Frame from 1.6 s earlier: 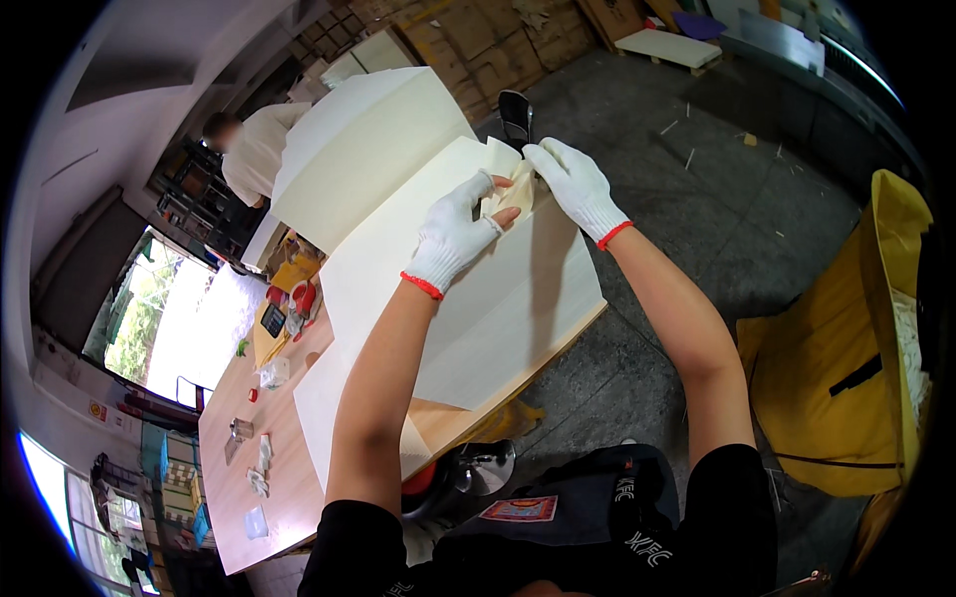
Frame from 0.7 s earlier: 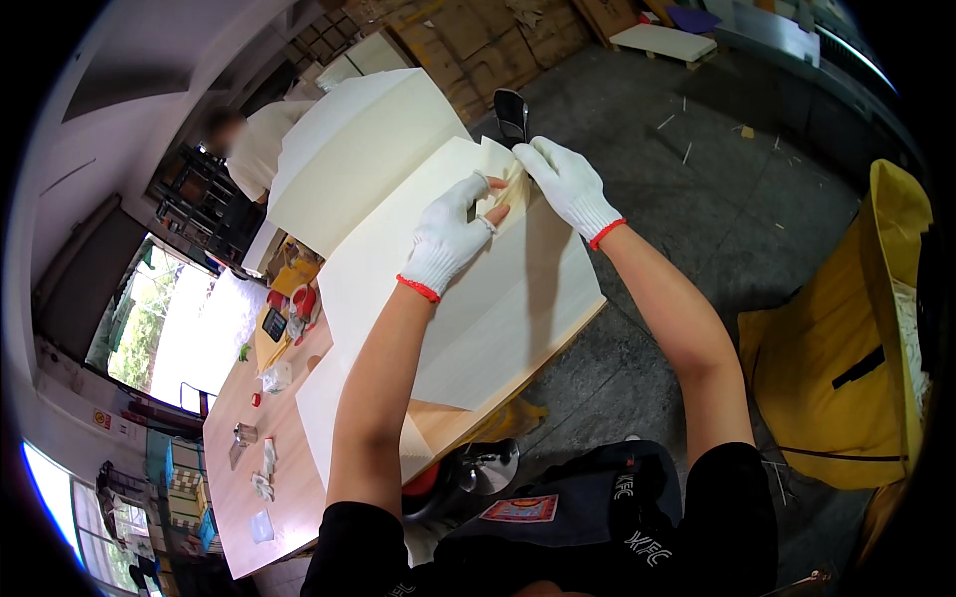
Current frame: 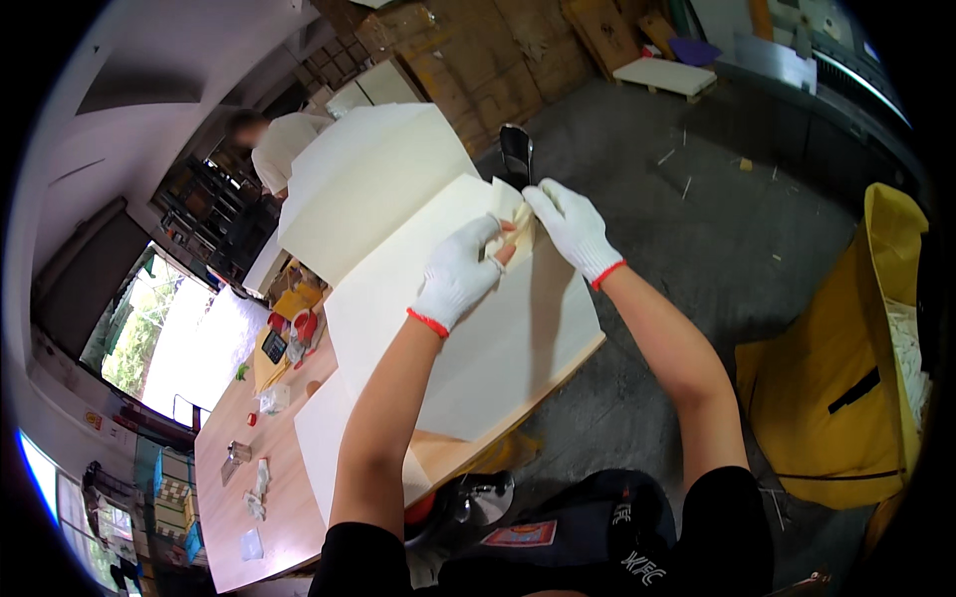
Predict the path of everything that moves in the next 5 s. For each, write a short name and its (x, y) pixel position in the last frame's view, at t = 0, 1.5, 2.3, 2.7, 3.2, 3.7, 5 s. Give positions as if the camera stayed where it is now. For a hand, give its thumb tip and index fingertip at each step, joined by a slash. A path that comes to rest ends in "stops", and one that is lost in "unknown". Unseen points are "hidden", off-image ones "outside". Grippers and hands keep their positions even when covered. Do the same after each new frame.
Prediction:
batch of white paper sheets: (421, 275) (235, 423) (295, 448) (320, 455) (326, 460) (328, 462) (344, 439)
left hand: (511, 252)/(509, 229) (201, 418)/(200, 396) (295, 486)/(283, 475) (344, 517)/(332, 504) (351, 524)/(340, 519) stops
right hand: (528, 190)/(540, 207) (357, 413)/(315, 362) (338, 401)/(337, 384) (380, 450)/(383, 420) (416, 474)/(401, 453) (420, 473)/(408, 464) (462, 497)/(442, 479)

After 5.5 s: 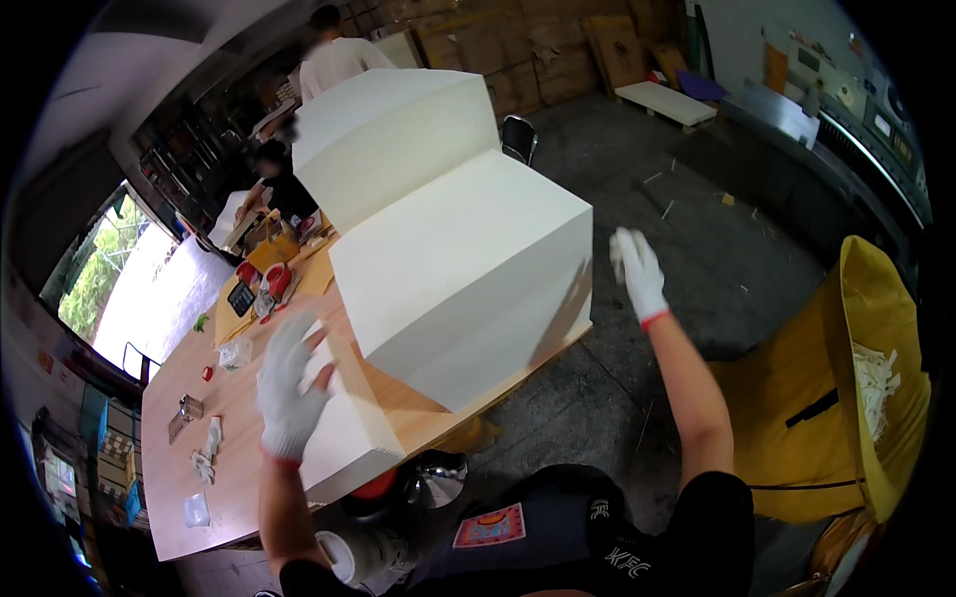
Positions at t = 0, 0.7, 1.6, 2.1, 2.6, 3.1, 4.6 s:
batch of white paper sheets: (456, 239) (430, 232) (434, 231) stops
left hand: (329, 368)/(322, 331) (513, 215)/(520, 204) (524, 219)/(526, 202) (524, 211)/(528, 193) (531, 233)/(526, 212) (529, 224)/(528, 209) (531, 221)/(530, 206)
right hand: (621, 231)/(612, 246) (553, 165)/(562, 195) (563, 170)/(568, 196) stops

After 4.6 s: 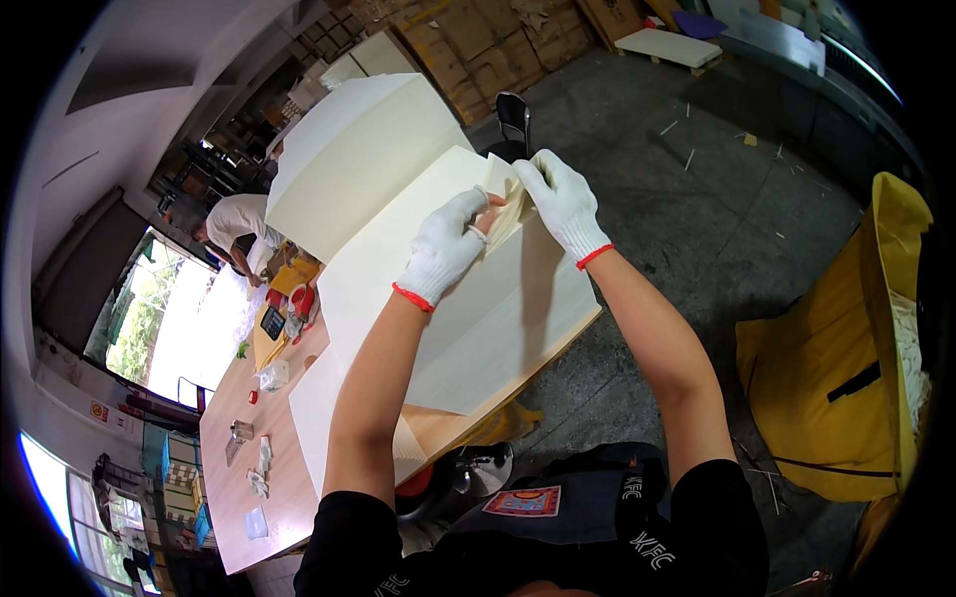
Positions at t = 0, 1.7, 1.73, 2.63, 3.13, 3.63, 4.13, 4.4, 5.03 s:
batch of white paper sheets: (414, 240) (413, 241) (412, 241) (412, 243) (414, 242) (413, 241) (409, 240) (385, 246) (235, 356)
left hand: (495, 221)/(495, 203) (504, 233)/(496, 204) (504, 233)/(496, 205) (482, 215)/(498, 203) (492, 220)/(496, 203) (494, 222)/(496, 203) (491, 235)/(500, 197) (447, 235)/(440, 212) (211, 376)/(205, 359)
right hand: (518, 162)/(532, 181) (522, 163)/(531, 180) (521, 163)/(531, 180) (516, 183)/(532, 180) (521, 165)/(535, 183) (522, 165)/(536, 183) (534, 157)/(545, 175) (497, 155)/(502, 159) (371, 385)/(352, 332)

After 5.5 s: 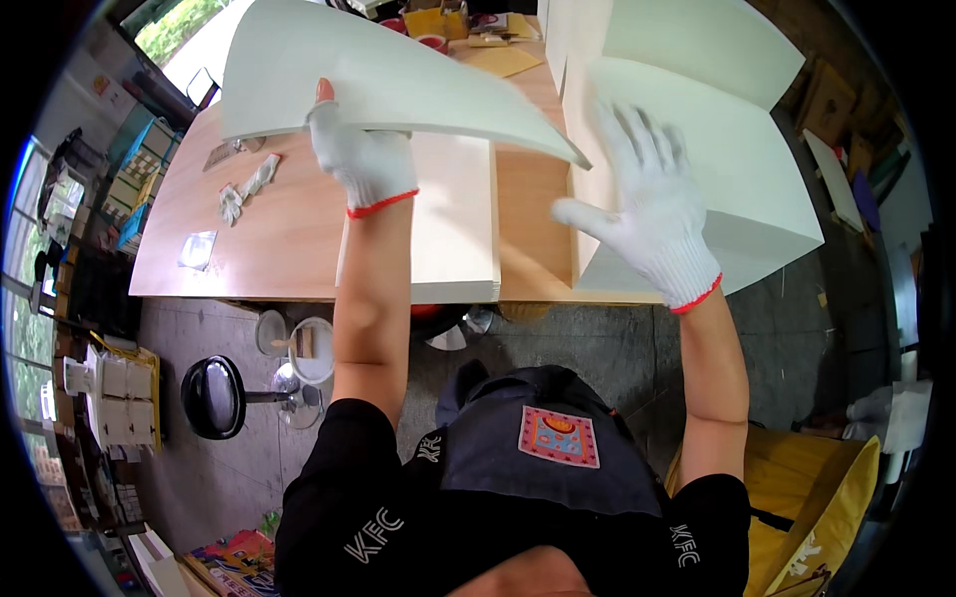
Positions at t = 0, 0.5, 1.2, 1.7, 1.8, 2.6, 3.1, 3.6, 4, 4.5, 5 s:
batch of white paper sheets: (381, 78) (434, 129) (397, 196) (386, 201) (386, 203) (392, 203) (389, 200) (391, 195) (416, 170) (448, 188) (518, 175)
left hand: (326, 83)/(341, 62) (350, 84)/(331, 56) (354, 261)/(347, 245) (356, 288)/(350, 267) (356, 290)/(349, 271) (353, 290)/(346, 276) (352, 290)/(343, 280) (355, 288)/(346, 286) (351, 286)/(343, 283) (333, 279)/(328, 272) (371, 229)/(373, 198)
right hand: (570, 195)/(594, 113) (513, 115)/(519, 67) (496, 203)/(525, 181) (503, 284)/(490, 242) (506, 283)/(490, 247) (507, 283)/(489, 258) (506, 286)/(489, 260) (515, 305)/(493, 265) (497, 307)/(484, 266) (478, 303)/(467, 265) (677, 322)/(674, 314)

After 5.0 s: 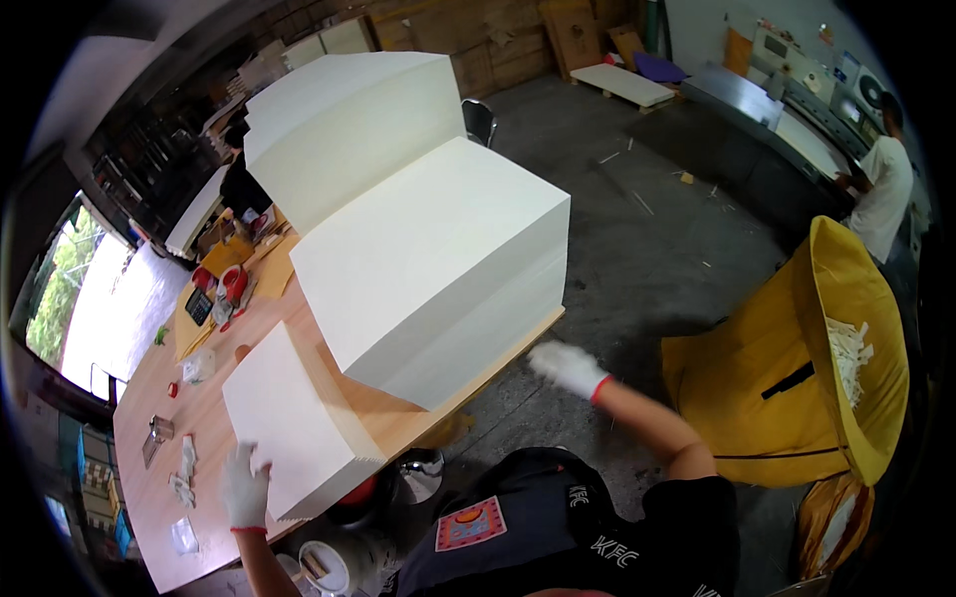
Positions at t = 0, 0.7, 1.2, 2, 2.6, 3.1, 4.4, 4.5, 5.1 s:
batch of white paper sheets: (426, 236) (402, 227) stops
left hand: (268, 471)/(252, 450) (470, 216)/(483, 204) (491, 206)/(495, 200) (499, 216)/(492, 192) (495, 204)/(493, 188) (493, 202)/(495, 186) (504, 214)/(498, 198) (500, 204)/(499, 187) (502, 214)/(497, 197)
right hand: (536, 363)/(533, 356) (516, 170)/(534, 169) (538, 155)/(538, 182) (538, 157)/(540, 185) (535, 157)/(538, 185) stops

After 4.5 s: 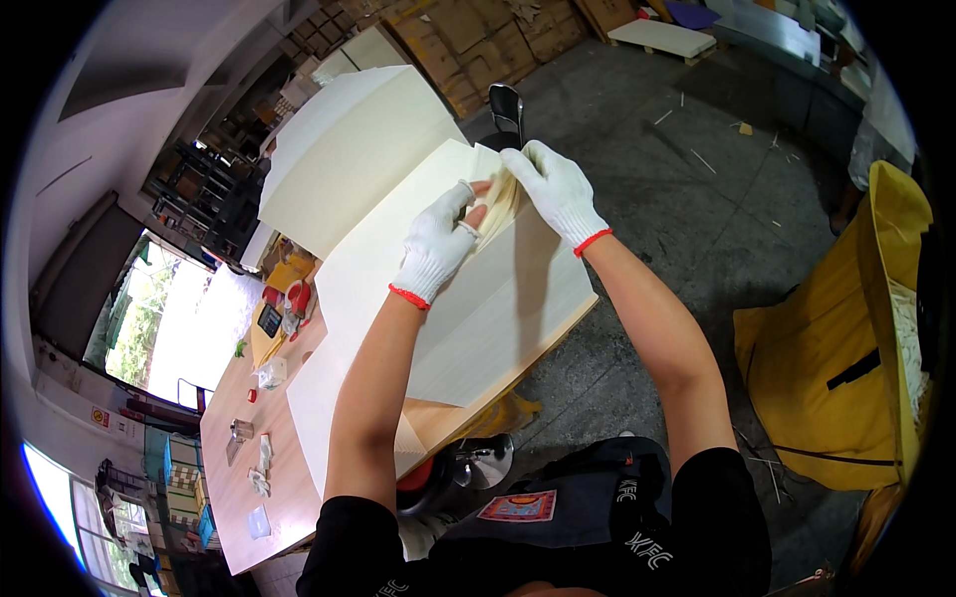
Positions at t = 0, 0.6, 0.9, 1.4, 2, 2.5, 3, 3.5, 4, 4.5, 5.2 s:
batch of white paper sheets: (406, 236) (408, 235) (409, 233) (410, 236) (409, 235) (408, 236) (411, 236) (411, 235) (402, 239) (225, 316) (218, 408)
left hand: (483, 206)/(484, 187) (490, 215)/(486, 197) (490, 218)/(487, 199) (496, 221)/(487, 200) (474, 206)/(488, 188) (485, 212)/(488, 193) (486, 212)/(488, 185) (498, 222)/(490, 201) (456, 244)/(460, 211) (196, 330)/(188, 311) (217, 416)/(214, 395)
right hand: (509, 154)/(526, 175) (510, 154)/(527, 174) (511, 156)/(528, 175) (510, 157)/(526, 175) (527, 192)/(551, 184) (513, 155)/(532, 176) (514, 157)/(537, 180) (519, 156)/(533, 178) (530, 145)/(542, 146) (369, 393)/(358, 337) (296, 405)/(248, 390)

